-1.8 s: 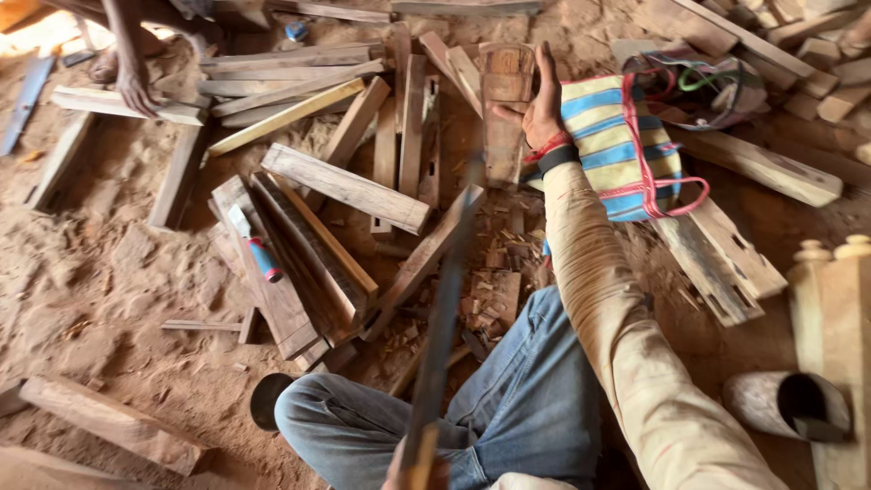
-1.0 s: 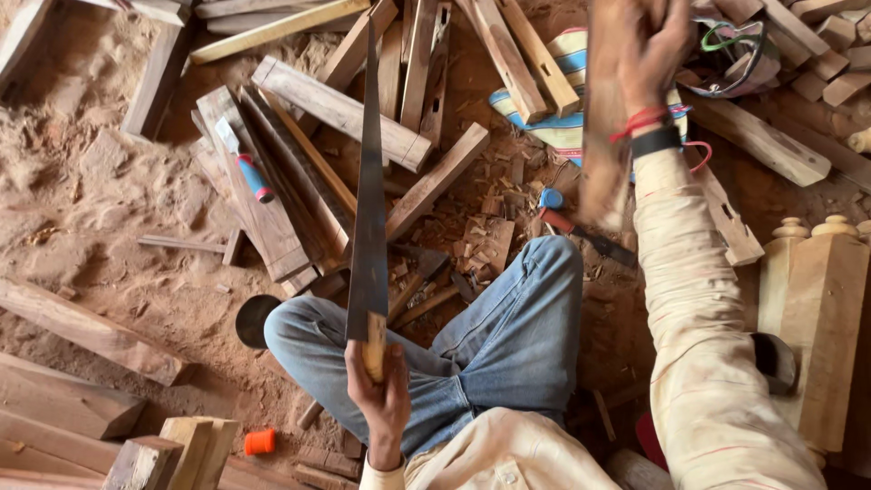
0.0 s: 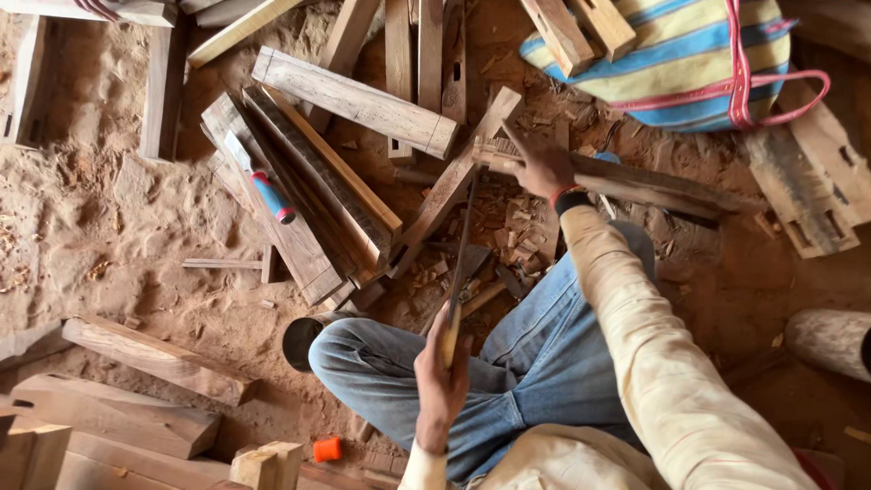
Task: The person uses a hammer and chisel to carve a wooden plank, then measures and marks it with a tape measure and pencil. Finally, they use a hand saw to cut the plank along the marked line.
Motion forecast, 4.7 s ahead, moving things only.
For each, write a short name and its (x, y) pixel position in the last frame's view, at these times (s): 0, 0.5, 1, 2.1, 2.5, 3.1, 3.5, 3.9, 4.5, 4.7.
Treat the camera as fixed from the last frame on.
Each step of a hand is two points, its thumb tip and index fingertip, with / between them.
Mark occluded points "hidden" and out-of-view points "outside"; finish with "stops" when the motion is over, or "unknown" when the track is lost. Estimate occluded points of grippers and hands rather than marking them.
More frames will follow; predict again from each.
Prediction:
hand saw with wooden handle: (463, 252) (479, 191) (456, 255) (487, 210) (497, 131) (497, 125) (483, 267) (497, 138) (499, 122) (490, 228)
marked wooden plank: (619, 181) (615, 185) (626, 186) (614, 150) stops
left hand: (465, 339)/(445, 307) (470, 258)/(456, 225) (450, 350)/(437, 323) (491, 295)/(472, 259) (502, 193)/(485, 157) (505, 166)/(487, 132) (486, 361)/(468, 322) (503, 209)/(487, 166) (505, 193)/(489, 153) (494, 308)/(480, 271)
right hand: (505, 160)/(500, 120) (511, 155)/(486, 134) (509, 165)/(489, 144) (515, 126)/(509, 96) (499, 146)/(517, 109) (502, 144)/(515, 112) (522, 122)/(516, 115) (514, 124)/(517, 117) (513, 129)/(519, 118) (519, 113)/(519, 107)

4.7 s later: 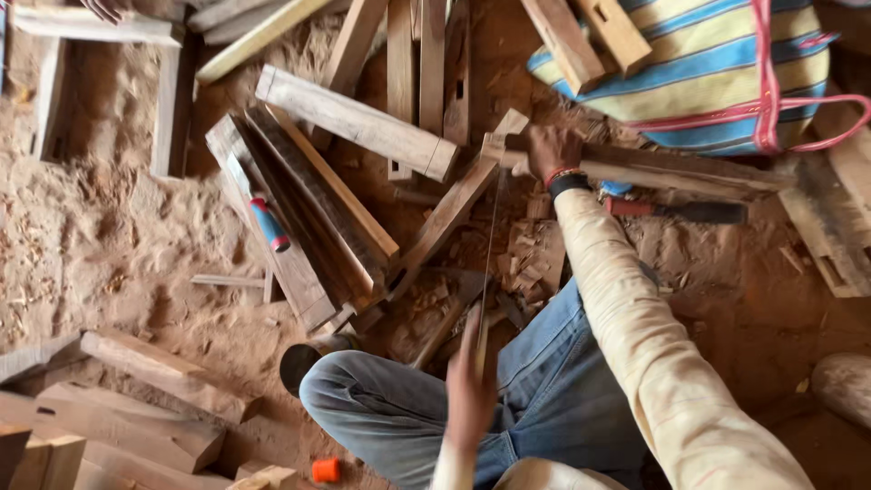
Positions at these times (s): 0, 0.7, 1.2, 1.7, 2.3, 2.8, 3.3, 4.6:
hand saw with wooden handle: (490, 259) (491, 262) (502, 155) (504, 180) (500, 227) (496, 274) (458, 153) (446, 247)
marked wooden plank: (633, 167) (633, 166) (635, 167) (634, 165) (633, 165) (634, 160) (638, 165) (657, 77)
left hand: (492, 343)/(478, 305) (496, 356)/(478, 314) (512, 228)/(492, 179) (506, 253)/(489, 213) (502, 310)/(488, 271) (498, 380)/(480, 341) (481, 281)/(456, 256) (470, 305)/(444, 283)
right hand: (529, 130)/(528, 124) (530, 148)/(531, 139) (523, 140)/(527, 127) (527, 138)/(528, 131) (535, 140)/(532, 135) (529, 141)/(534, 135) (513, 165)/(517, 123) outside

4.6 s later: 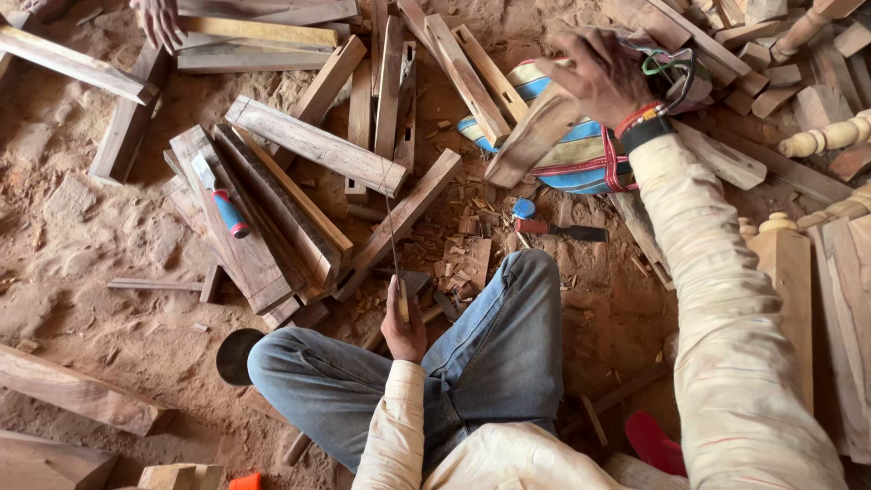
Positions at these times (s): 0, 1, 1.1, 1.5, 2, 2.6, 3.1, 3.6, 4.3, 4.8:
hand saw with wooden handle: (395, 245) (452, 220) (467, 200) (497, 204) (510, 175) (529, 114) (526, 120) (524, 123) (510, 184) (516, 101)
marked wooden plank: (542, 129) (528, 112) (528, 113) (530, 123) (537, 126) (537, 127) (542, 126) (539, 124) (541, 111) (537, 116)
left hand: (412, 298)/(392, 275) (453, 312)/(431, 274) (465, 316)/(442, 272) (488, 316)/(472, 262) (497, 281)/(476, 234) (523, 200)/(503, 154) (521, 204)/(498, 158) (517, 216)/(494, 167) (487, 302)/(469, 255) (498, 216)/(470, 177)
right hand: (556, 86)/(545, 63) (563, 56)/(557, 66) (571, 55)/(564, 54) (555, 58)/(557, 62) (563, 63)/(561, 72) (561, 66)/(560, 75) (566, 55)/(564, 71) (569, 47)/(569, 61) (570, 40)/(570, 49) (565, 43)/(564, 50)

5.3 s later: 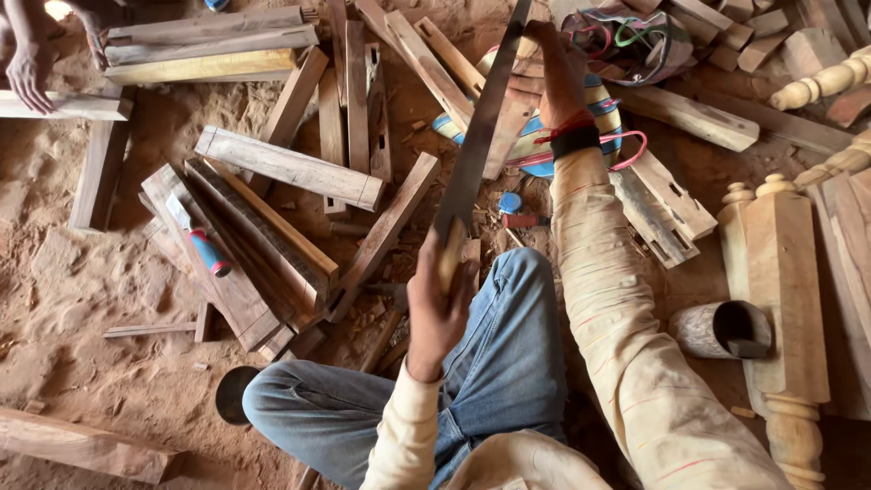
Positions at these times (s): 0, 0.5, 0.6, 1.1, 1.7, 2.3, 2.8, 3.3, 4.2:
hand saw with wooden handle: (479, 136) (472, 172) (476, 114) (469, 221) (470, 225) (460, 229) (467, 207) (484, 94) (393, 108)
marked wooden plank: (514, 106) (492, 113) (487, 115) (492, 104) (494, 101) (492, 99) (491, 97) (494, 108) (427, 124)
left hand: (466, 270)/(442, 229) (482, 265)/(456, 220) (484, 208)/(458, 161) (477, 318)/(453, 272) (471, 337)/(449, 296) (461, 355)/(434, 312) (466, 330)/(440, 288) (483, 203)/(460, 154) (419, 191)/(380, 149)
right hand: (537, 28)/(529, 28) (506, 51)/(495, 52) (501, 51)/(491, 52) (515, 33)/(506, 36) (520, 26)/(505, 33) (520, 18)/(504, 23) (520, 7)/(506, 16) (518, 27)/(504, 29) (417, 79)/(426, 87)

